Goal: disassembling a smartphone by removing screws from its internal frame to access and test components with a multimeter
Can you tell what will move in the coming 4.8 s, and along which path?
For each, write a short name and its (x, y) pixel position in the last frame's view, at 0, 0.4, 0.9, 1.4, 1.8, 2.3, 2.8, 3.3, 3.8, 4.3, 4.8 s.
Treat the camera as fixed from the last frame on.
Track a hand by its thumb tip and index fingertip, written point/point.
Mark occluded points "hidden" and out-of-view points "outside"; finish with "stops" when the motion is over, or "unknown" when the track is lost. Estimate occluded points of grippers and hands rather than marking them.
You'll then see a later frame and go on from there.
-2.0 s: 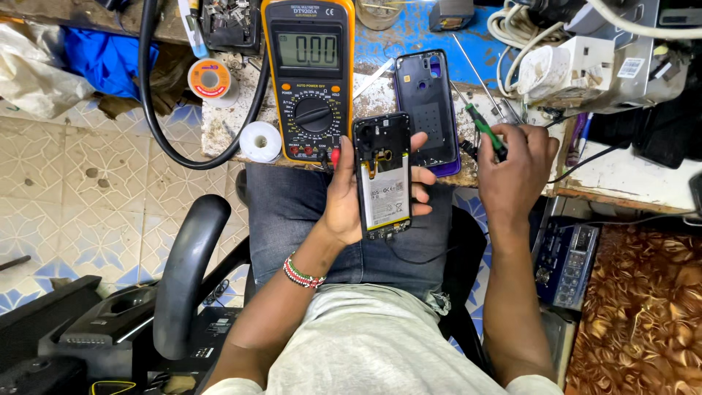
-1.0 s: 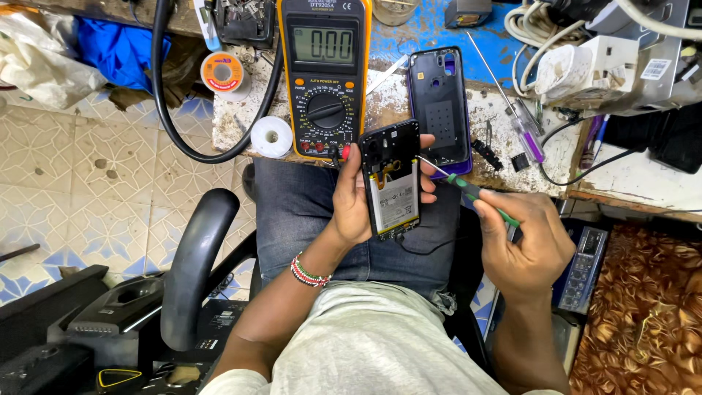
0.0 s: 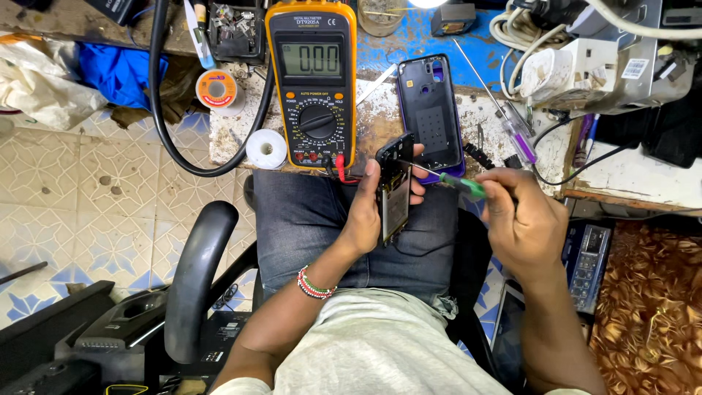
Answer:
green-handled screwdriver: (455, 182) (465, 177) (471, 175) (474, 174) (475, 174) (480, 172) (493, 172) (472, 194) (475, 185) (463, 193) (466, 189)
left hand: (373, 162)/(419, 150) (375, 156)/(421, 144) (376, 149)/(425, 142) (371, 140)/(427, 133) (370, 141)/(426, 132) (369, 140)/(424, 134) (380, 136)/(440, 142) (379, 138)/(444, 142) (416, 177)/(442, 144) (419, 180)/(430, 145) (416, 180)/(436, 155)
right hand: (491, 181)/(479, 177) (478, 186)/(483, 177) (487, 175)/(486, 170) (491, 177)/(491, 170) (493, 176)/(490, 172) (499, 178)/(499, 173) (511, 177)/(514, 171) (493, 195)/(490, 192) (498, 192)/(496, 185) (468, 198)/(487, 207) (471, 204)/(475, 189)

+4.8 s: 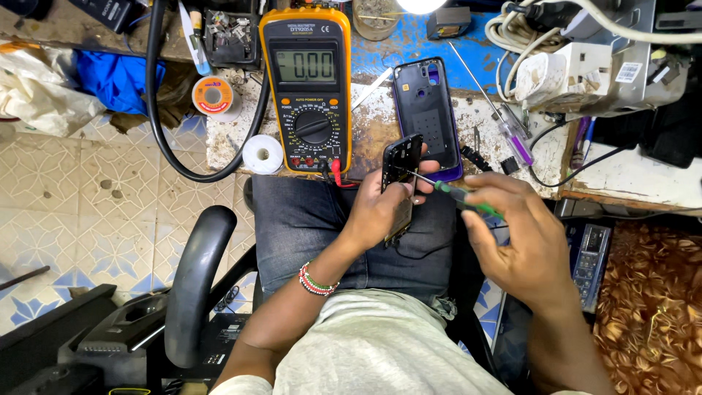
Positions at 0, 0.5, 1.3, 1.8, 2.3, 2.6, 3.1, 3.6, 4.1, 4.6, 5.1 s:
green-handled screwdriver: (458, 195) (462, 191) (485, 183) (467, 189) (482, 178) (463, 195) (462, 196) (455, 200) (465, 203) stops
left hand: (410, 186)/(430, 160) (407, 192)/(429, 162) (406, 189)/(422, 141) (408, 192)/(427, 140) (408, 190)/(437, 146) (409, 194)/(436, 145) (414, 195)/(435, 140) (412, 197)/(428, 137) (418, 200)/(434, 148) (415, 202)/(434, 154) (417, 203)/(428, 148)
right hand: (464, 210)/(467, 196) (478, 204)/(477, 196) (499, 190)/(497, 181) (484, 194)/(478, 186) (494, 180)/(490, 173) (480, 202)/(477, 192) (477, 201)/(471, 194) (476, 213)/(461, 212) (493, 207)/(485, 192) (481, 215)/(475, 216) (491, 213)/(495, 194)

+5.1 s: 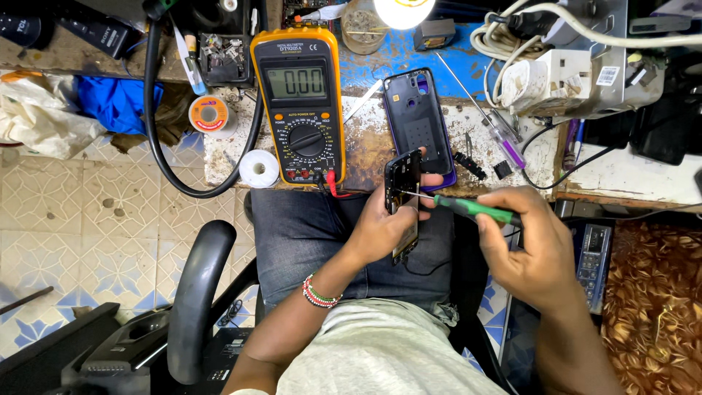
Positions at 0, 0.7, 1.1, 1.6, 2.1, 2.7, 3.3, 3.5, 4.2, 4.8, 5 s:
green-handled screwdriver: (462, 206) (463, 202) (460, 205) (461, 205) (459, 205) (475, 187) (443, 207) (443, 209) (449, 214) stops
left hand: (413, 210)/(422, 156) (412, 206)/(433, 179) (413, 205)/(424, 152) (413, 202)/(423, 152) (412, 203)/(420, 150) (403, 208)/(433, 161) (412, 202)/(427, 152) (411, 204)/(425, 152) (412, 203)/(418, 165) (421, 208)/(424, 161) (426, 206)/(428, 166)
right hand: (484, 218)/(488, 199) (479, 210)/(482, 200) (474, 211)/(476, 203) (476, 212)/(478, 203) (471, 211)/(475, 203) (481, 193)/(482, 185) (458, 213)/(455, 202) (458, 214)/(454, 204) (464, 220)/(475, 225) (470, 235)/(477, 200) (478, 223)/(469, 212)

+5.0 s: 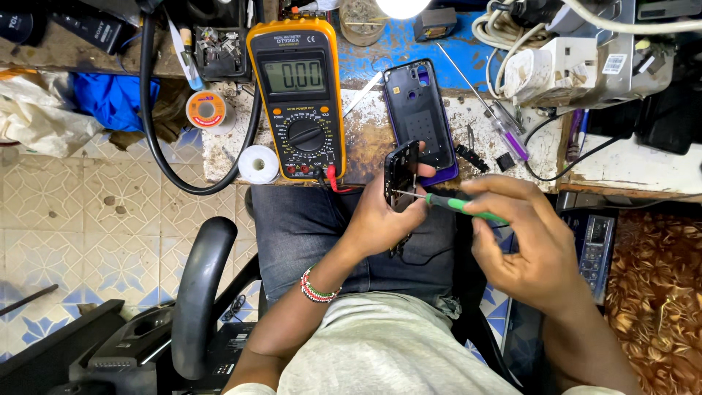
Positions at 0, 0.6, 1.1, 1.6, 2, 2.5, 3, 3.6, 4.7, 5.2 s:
opened smartphone with exposed battery: (401, 193) (399, 196) (398, 196) (399, 196) (400, 196) (402, 197) (401, 191) (391, 196) (387, 206) (391, 207)
green-handled screwdriver: (455, 205) (455, 207) (452, 207) (451, 206) (449, 207) (444, 196) (414, 197) (437, 164) (427, 198) (440, 201)
left hand: (427, 200)/(428, 158) (431, 201)/(417, 147) (429, 202)/(419, 147) (430, 202)/(421, 148) (431, 200)/(426, 152) (433, 206)/(430, 169) (429, 209)/(427, 170) (429, 193)/(417, 163) (358, 156)/(416, 159) (367, 163)/(418, 160)
right hand: (480, 216)/(471, 205) (474, 212)/(471, 205) (468, 215)/(467, 205) (469, 214)/(467, 205) (466, 214)/(463, 205) (452, 201)/(443, 183) (405, 200)/(405, 192) (432, 168)/(429, 160) (446, 204)/(445, 195) (441, 230)/(463, 189)

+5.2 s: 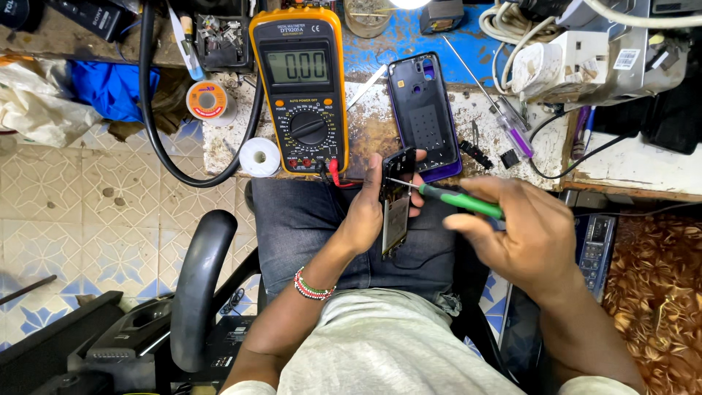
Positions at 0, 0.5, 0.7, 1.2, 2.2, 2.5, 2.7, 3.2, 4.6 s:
green-handled screwdriver: (448, 196) (444, 200) (450, 198) (449, 197) (462, 196) (457, 193) (463, 189) (487, 185) (467, 190)
left hand: (373, 157)/(424, 155) (370, 157)/(418, 151) (372, 158)/(418, 150) (372, 154)/(419, 150) (374, 146)/(433, 150) (376, 145)/(435, 151) (370, 142)/(433, 150) (362, 138)/(443, 149) (383, 152)/(435, 156)
right hand: (448, 225)/(471, 185) (465, 215)/(469, 202) (477, 208)/(472, 188) (471, 207)/(466, 186) (481, 207)/(481, 196) (476, 201)/(476, 191) (483, 196)/(483, 188) (497, 188)/(493, 181) (473, 214)/(487, 178)

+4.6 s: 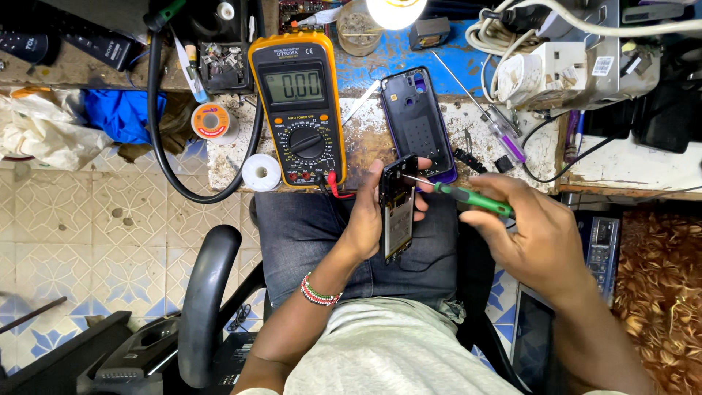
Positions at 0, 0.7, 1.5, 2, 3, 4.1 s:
opened smartphone with exposed battery: (398, 208) (399, 209) (400, 213) (401, 213) (412, 199) (384, 208)
green-handled screwdriver: (460, 194) (459, 193) (462, 195) (463, 194) (426, 181) (458, 184)
left hand: (378, 161)/(429, 163) (377, 160)/(430, 166) (374, 159)/(435, 167) (375, 160)/(437, 167) (404, 177)/(426, 161) (349, 155)/(417, 155)
right hand: (466, 217)/(478, 182) (483, 210)/(482, 191) (482, 203)/(480, 195) (481, 203)/(481, 195) (429, 186)/(427, 174) (474, 192)/(470, 184)

